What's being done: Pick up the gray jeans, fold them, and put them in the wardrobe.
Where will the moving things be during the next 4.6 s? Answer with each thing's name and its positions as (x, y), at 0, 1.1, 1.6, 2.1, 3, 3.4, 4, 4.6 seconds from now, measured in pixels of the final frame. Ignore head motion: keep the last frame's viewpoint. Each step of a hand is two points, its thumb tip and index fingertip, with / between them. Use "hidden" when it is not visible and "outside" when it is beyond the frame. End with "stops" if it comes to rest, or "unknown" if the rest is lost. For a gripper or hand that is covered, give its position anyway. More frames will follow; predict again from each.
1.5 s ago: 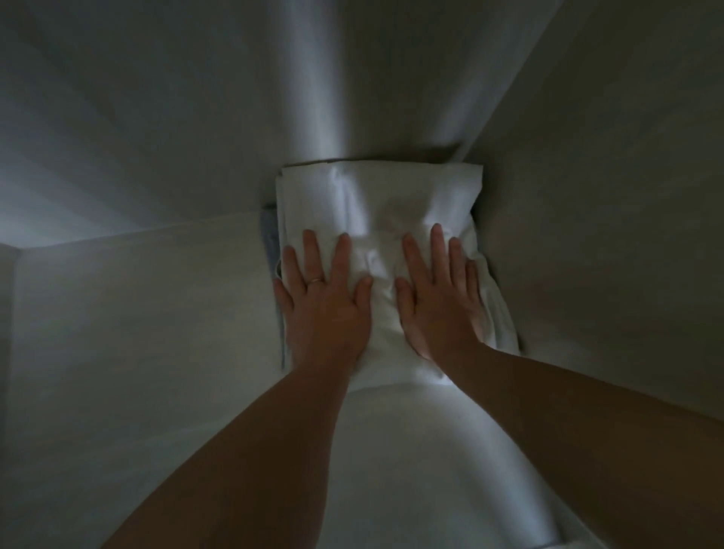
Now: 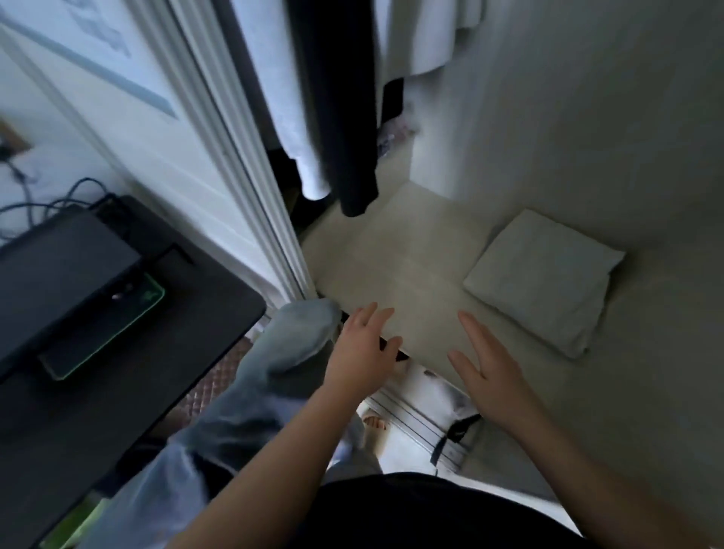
gray jeans: (240, 408) (171, 524) outside outside hidden hidden hidden hidden
left hand: (397, 336)/(390, 307) (204, 544)/(202, 540) outside unknown
right hand: (452, 350)/(461, 311) (235, 465)/(261, 435) (178, 464)/(196, 493) unknown

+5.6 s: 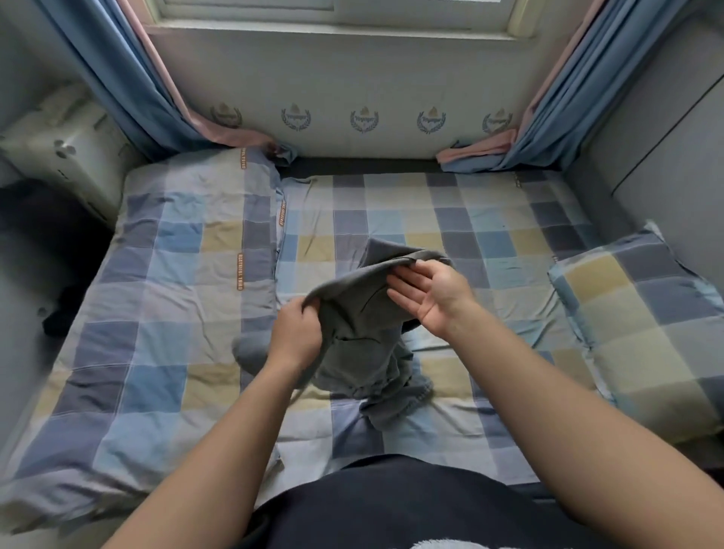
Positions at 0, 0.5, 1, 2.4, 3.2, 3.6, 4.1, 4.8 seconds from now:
gray jeans: (362, 334) (345, 362) (377, 359) (366, 338) (351, 373) (398, 339) (360, 370) (383, 372)
left hand: (311, 298)/(322, 310) (332, 292)/(325, 286) (378, 330)/(370, 292) (361, 348)/(355, 341) (296, 268)/(324, 280) (381, 365)/(379, 353) (326, 297)/(347, 300) (371, 341)/(336, 316)
right hand: (414, 263)/(401, 264) (364, 348)/(363, 353) (362, 294)/(355, 297) (374, 234)/(368, 241) (381, 349)/(378, 350) (402, 258)/(392, 261) (374, 447)/(394, 347) (400, 299)/(402, 294)

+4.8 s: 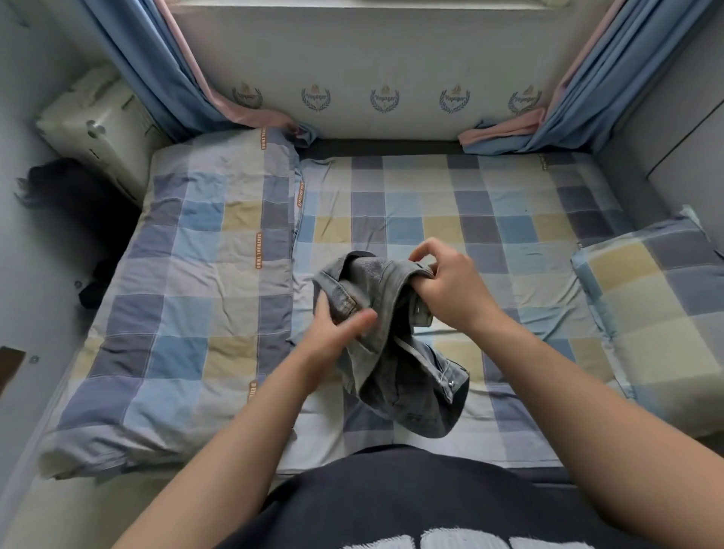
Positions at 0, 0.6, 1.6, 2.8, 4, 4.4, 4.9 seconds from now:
gray jeans: (390, 342) (389, 329) (366, 370) (365, 385) (362, 324) (367, 134) outside
left hand: (378, 310)/(347, 289) (343, 339)/(343, 339) (327, 326)/(345, 305) (225, 389)/(223, 382) (250, 232)/(253, 243) outside outside
right hand: (409, 271)/(411, 267) (457, 264)/(455, 260) (413, 297)/(399, 292) (514, 378)/(506, 357) (488, 230)/(495, 239) outside unknown

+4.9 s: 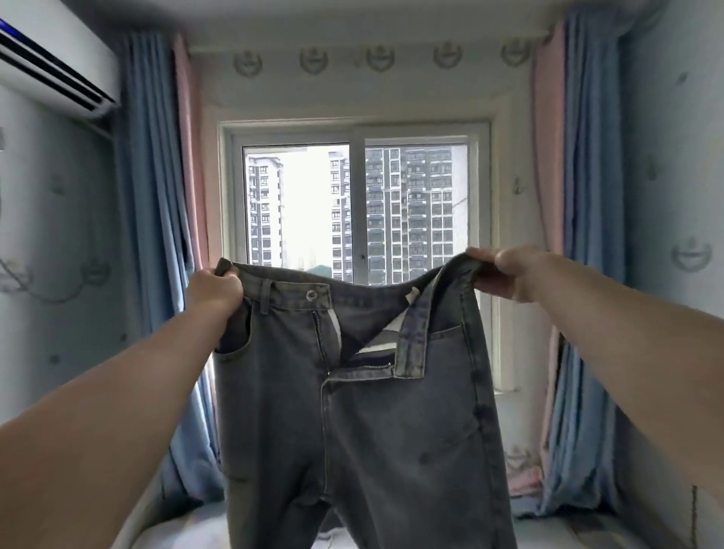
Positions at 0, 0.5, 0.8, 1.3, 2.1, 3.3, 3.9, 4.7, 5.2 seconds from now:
gray jeans: (362, 419) (344, 427) (344, 433) (377, 412) (366, 397) outside hidden outside outside
left hand: (232, 268)/(232, 276) (236, 283)/(223, 283) (241, 292)/(228, 293) (345, 289)/(359, 290) (326, 290)/(331, 273) outside unknown
right hand: (459, 257)/(468, 268) (459, 289)/(456, 293) (458, 313)/(461, 314) (379, 256)/(366, 261) (454, 349)/(459, 340) (406, 26)/(422, 47) unknown

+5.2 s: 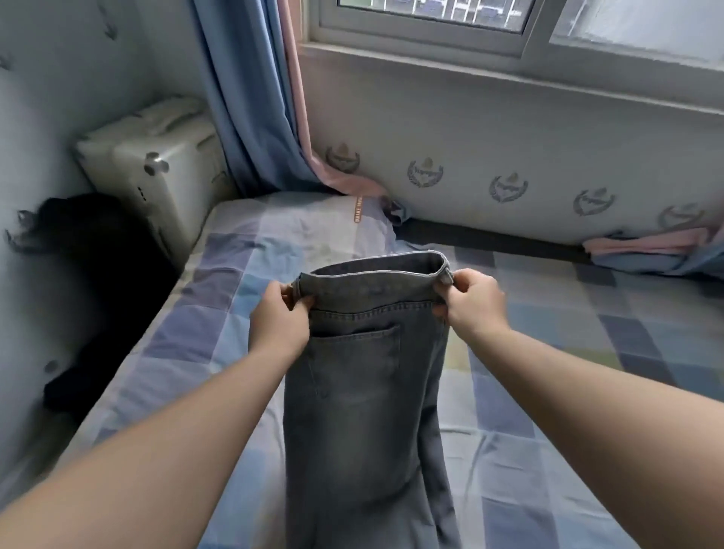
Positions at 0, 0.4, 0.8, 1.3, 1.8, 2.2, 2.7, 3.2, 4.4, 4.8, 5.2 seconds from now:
gray jeans: (364, 419) (371, 531) (371, 531) (371, 531) outside outside outside outside outside hidden hidden
left hand: (306, 292)/(297, 294) (345, 405)/(332, 375) outside/(361, 503) outside outside outside outside outside unknown
right hand: (439, 283)/(435, 290) (381, 401)/(391, 370) (421, 530)/(426, 481) outside outside outside outside outside unknown

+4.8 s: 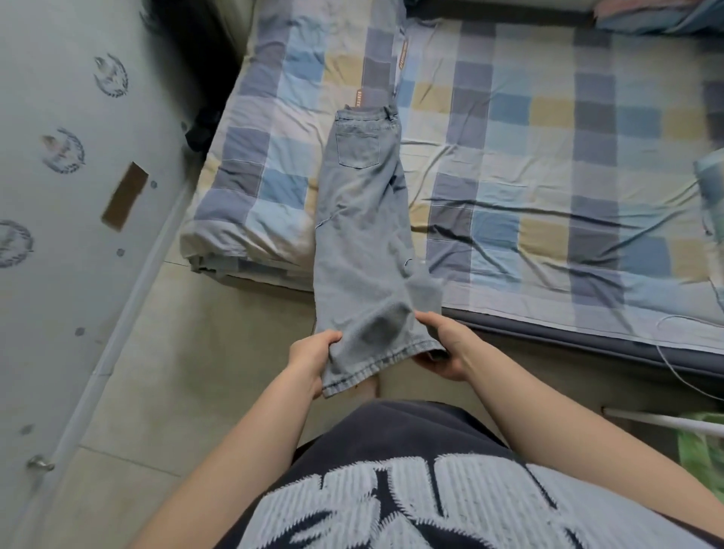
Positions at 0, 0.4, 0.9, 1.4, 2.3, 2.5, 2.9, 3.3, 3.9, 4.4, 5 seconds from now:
gray jeans: (368, 249) (378, 321) (378, 252) (361, 161) (368, 179) (368, 179) (368, 179) (366, 184) (366, 189) (364, 199) (374, 188)
left hand: (346, 340)/(343, 345) (347, 429)/(355, 429) (341, 295)/(343, 289) (336, 147)/(341, 147) (364, 178)/(359, 175) (366, 220)/(342, 204) (367, 250)/(346, 238) (340, 242)/(335, 245) (346, 249)/(336, 252) (334, 248)/(330, 257) (351, 158)/(345, 161)
right hand: (408, 317)/(404, 325) (427, 418)/(425, 423) (432, 295)/(426, 296) (407, 149)/(402, 143) (398, 179)/(403, 180) (399, 219)/(412, 222) (381, 257)/(394, 260) (381, 256)/(399, 260) (384, 256)/(388, 259) (403, 254)/(406, 256) (410, 170)/(404, 171)

